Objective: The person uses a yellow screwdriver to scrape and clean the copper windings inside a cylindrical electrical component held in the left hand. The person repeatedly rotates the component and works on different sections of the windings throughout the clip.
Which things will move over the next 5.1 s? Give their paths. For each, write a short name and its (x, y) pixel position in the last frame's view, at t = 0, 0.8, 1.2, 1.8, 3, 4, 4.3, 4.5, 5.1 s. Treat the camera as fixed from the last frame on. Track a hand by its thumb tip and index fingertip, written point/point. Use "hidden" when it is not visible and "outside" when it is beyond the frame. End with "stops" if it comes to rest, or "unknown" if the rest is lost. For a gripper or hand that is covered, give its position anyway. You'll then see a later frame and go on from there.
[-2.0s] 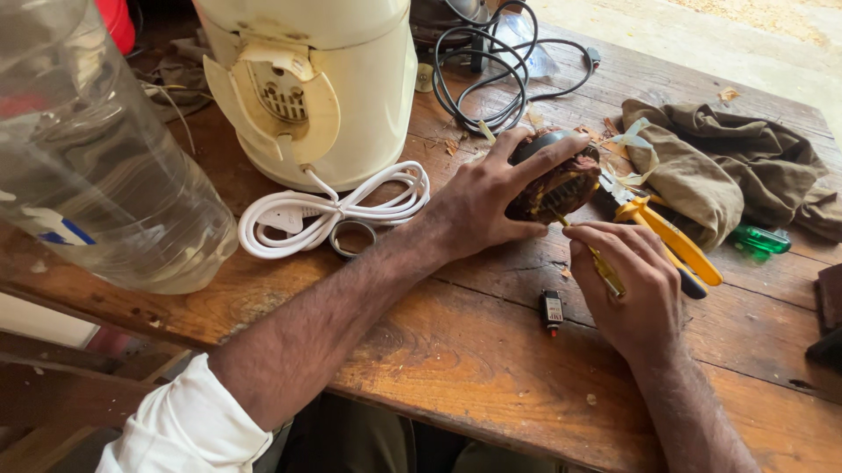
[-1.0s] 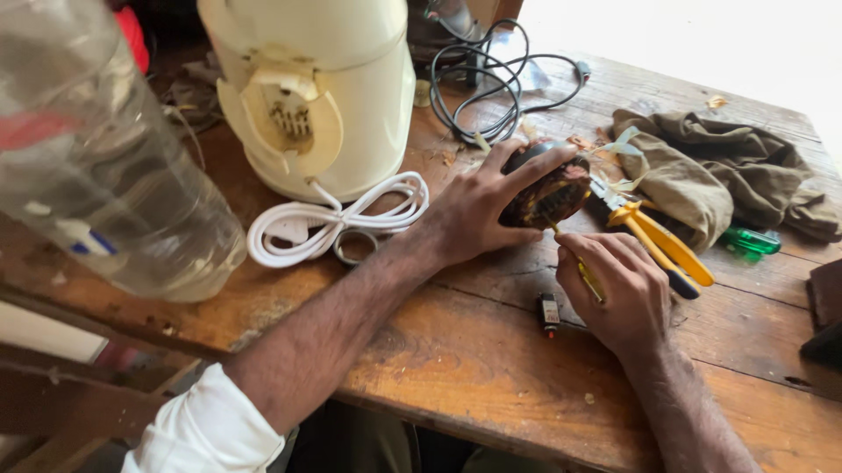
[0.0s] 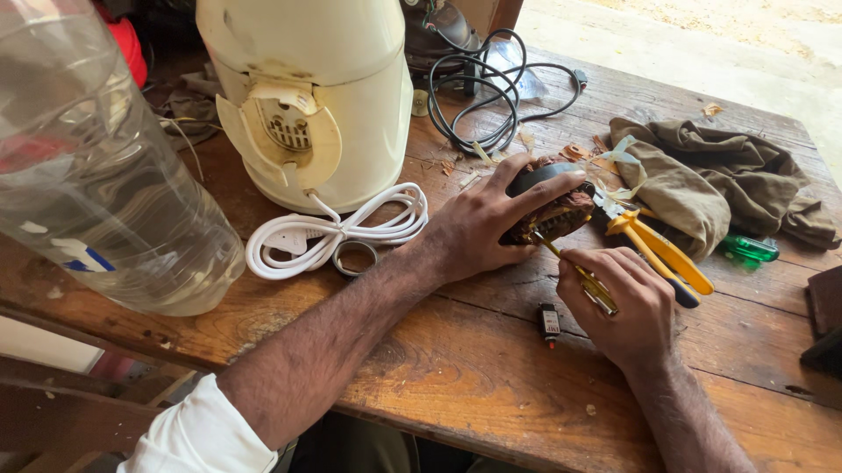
yellow screwdriver: (580, 275) (573, 280) (579, 268) (572, 272) (576, 267) (582, 269) (595, 262) (591, 263) (586, 264)
left hand: (539, 249)/(580, 178) (540, 250)/(576, 179) (547, 250)/(568, 163) (542, 240)/(558, 153) (546, 242)/(568, 154) (546, 240)/(567, 145) (539, 244)/(568, 151) (539, 244)/(580, 166) (556, 240)/(576, 156)
right hand: (563, 267)/(568, 253) (555, 281)/(553, 257) (562, 264)/(556, 242) (554, 264)/(547, 242) (555, 262)/(550, 239) (564, 257)/(565, 239) (576, 253)/(583, 238) (574, 255)/(579, 240) (565, 265)/(573, 247)

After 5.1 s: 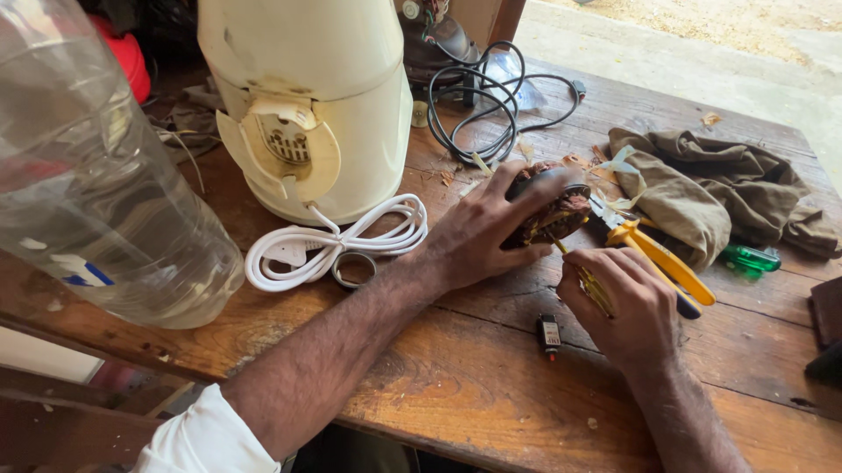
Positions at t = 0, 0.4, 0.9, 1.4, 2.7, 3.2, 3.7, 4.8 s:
cylindrical motor stator with copper windings: (546, 206) (550, 206) (549, 205) (544, 203) (547, 207) (557, 206) (558, 210) (562, 214)
yellow screwdriver: (584, 277) (584, 276) (588, 275) (586, 280) (602, 307) stops
left hand: (554, 252)/(573, 170) (554, 234)/(560, 154) (551, 238)/(556, 153) (547, 234)/(546, 153) (543, 243)/(554, 158) (540, 242)/(561, 156) (554, 238)/(569, 165) (554, 241)/(577, 168)
right hand: (563, 278)/(571, 260) (566, 273)/(570, 260) (571, 269)/(572, 253) (565, 273)/(560, 250) (633, 322)/(635, 294) (615, 406)/(621, 367) outside outside

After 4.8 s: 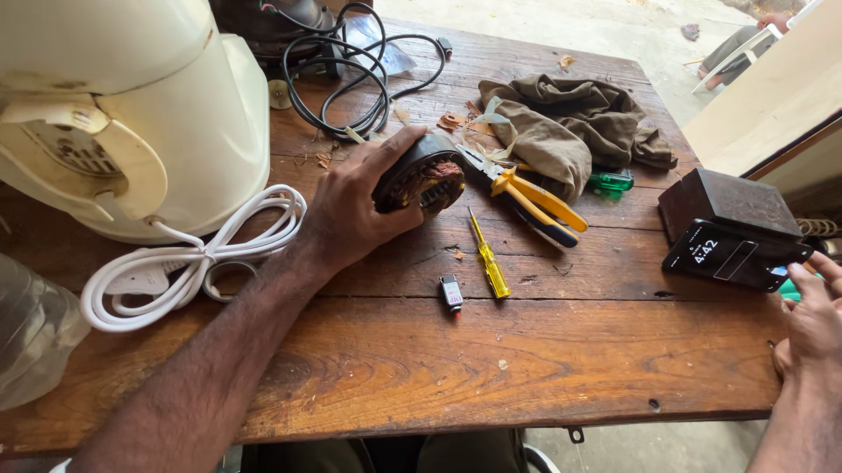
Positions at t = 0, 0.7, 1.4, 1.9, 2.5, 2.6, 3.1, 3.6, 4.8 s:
right hand: (797, 270)/(807, 256) (779, 270)/(799, 255) (791, 273)/(812, 262) (784, 272)/(811, 256) (791, 273)/(811, 258) (790, 271)/(811, 258) (776, 278)/(790, 252) (793, 294)/(789, 273) (756, 285)/(753, 284)

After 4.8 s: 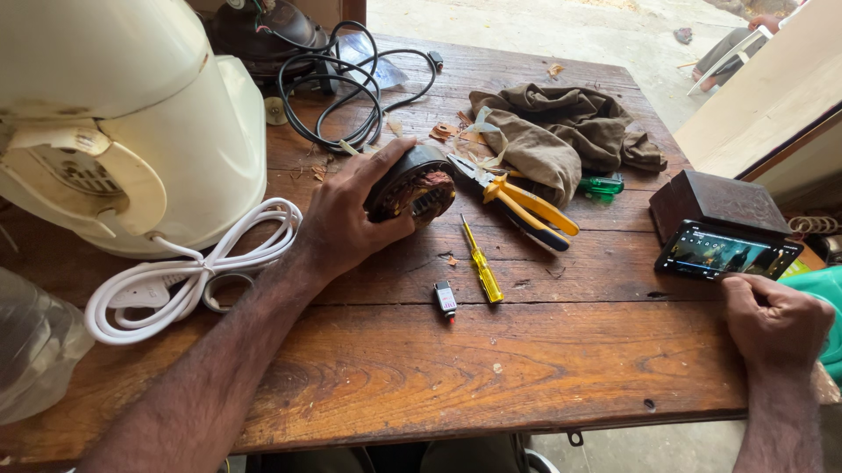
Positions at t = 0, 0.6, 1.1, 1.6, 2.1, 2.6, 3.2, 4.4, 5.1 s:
cylindrical motor stator with copper windings: (412, 185) (412, 185) (403, 184) (415, 197) (424, 201) (414, 204) (421, 201) stops
yellow screwdriver: (482, 263) (482, 263) (482, 263) (487, 269) (494, 273) (505, 216) (486, 251) (462, 265) (460, 265)
left hand: (411, 215)/(412, 138) (412, 215)/(411, 137) (411, 218)/(399, 140) (423, 224)/(415, 159) (433, 225)/(421, 159) (426, 250)/(409, 161) (435, 238)/(416, 156) stops
right hand: (744, 283)/(741, 281) (755, 286)/(743, 279) (552, 261)/(548, 238) (470, 241)/(470, 225) (473, 248)/(480, 243) (515, 214)/(499, 191) (461, 240)/(461, 231) (439, 262)/(438, 246) (438, 264)/(438, 243)

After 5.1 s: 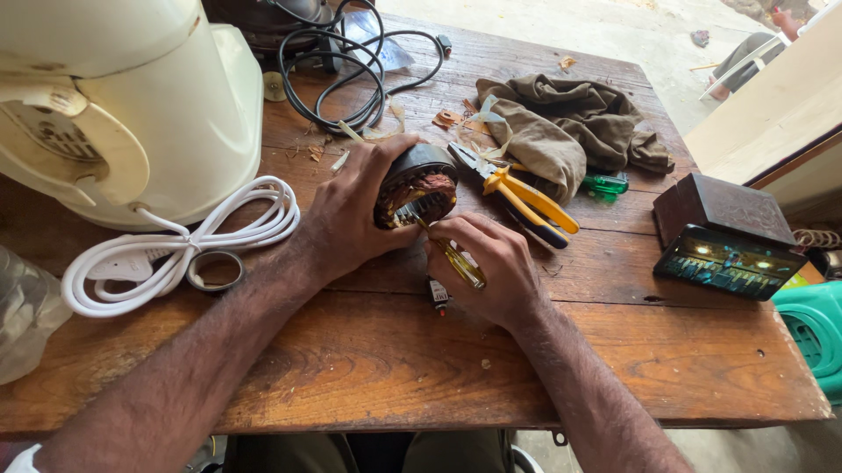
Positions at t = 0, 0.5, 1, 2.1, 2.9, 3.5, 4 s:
cylindrical motor stator with copper windings: (416, 188) (416, 187) (415, 185) (410, 178) (404, 176) stops
left hand: (425, 227)/(415, 134) (426, 227)/(417, 134) (425, 223)/(411, 128) (427, 228)/(426, 135) (418, 231)/(416, 126) (426, 223)/(408, 114) (422, 225)/(397, 113)
right hand: (430, 254)/(431, 232) (427, 253)/(430, 233) (427, 256)/(430, 234) (425, 261)/(429, 232) (423, 265)/(418, 239) (425, 248)/(415, 229) (420, 247)/(411, 226)

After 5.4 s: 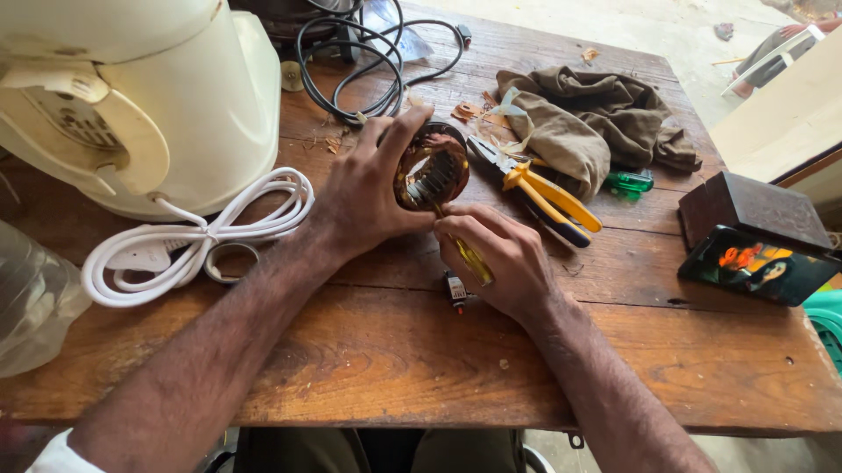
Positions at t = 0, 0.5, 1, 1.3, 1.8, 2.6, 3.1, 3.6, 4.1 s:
cylindrical motor stator with copper windings: (430, 166) (436, 171) (437, 177) (433, 170) (428, 173) (435, 179) (442, 181) (435, 178) (429, 169)
left hand: (448, 212)/(424, 107) (458, 221)/(438, 116) (454, 232)/(442, 123) (456, 229)/(433, 114) (444, 224)/(426, 119) (445, 234)/(451, 141) (449, 229)/(462, 139) (445, 235)/(444, 131) (452, 219)/(427, 114)

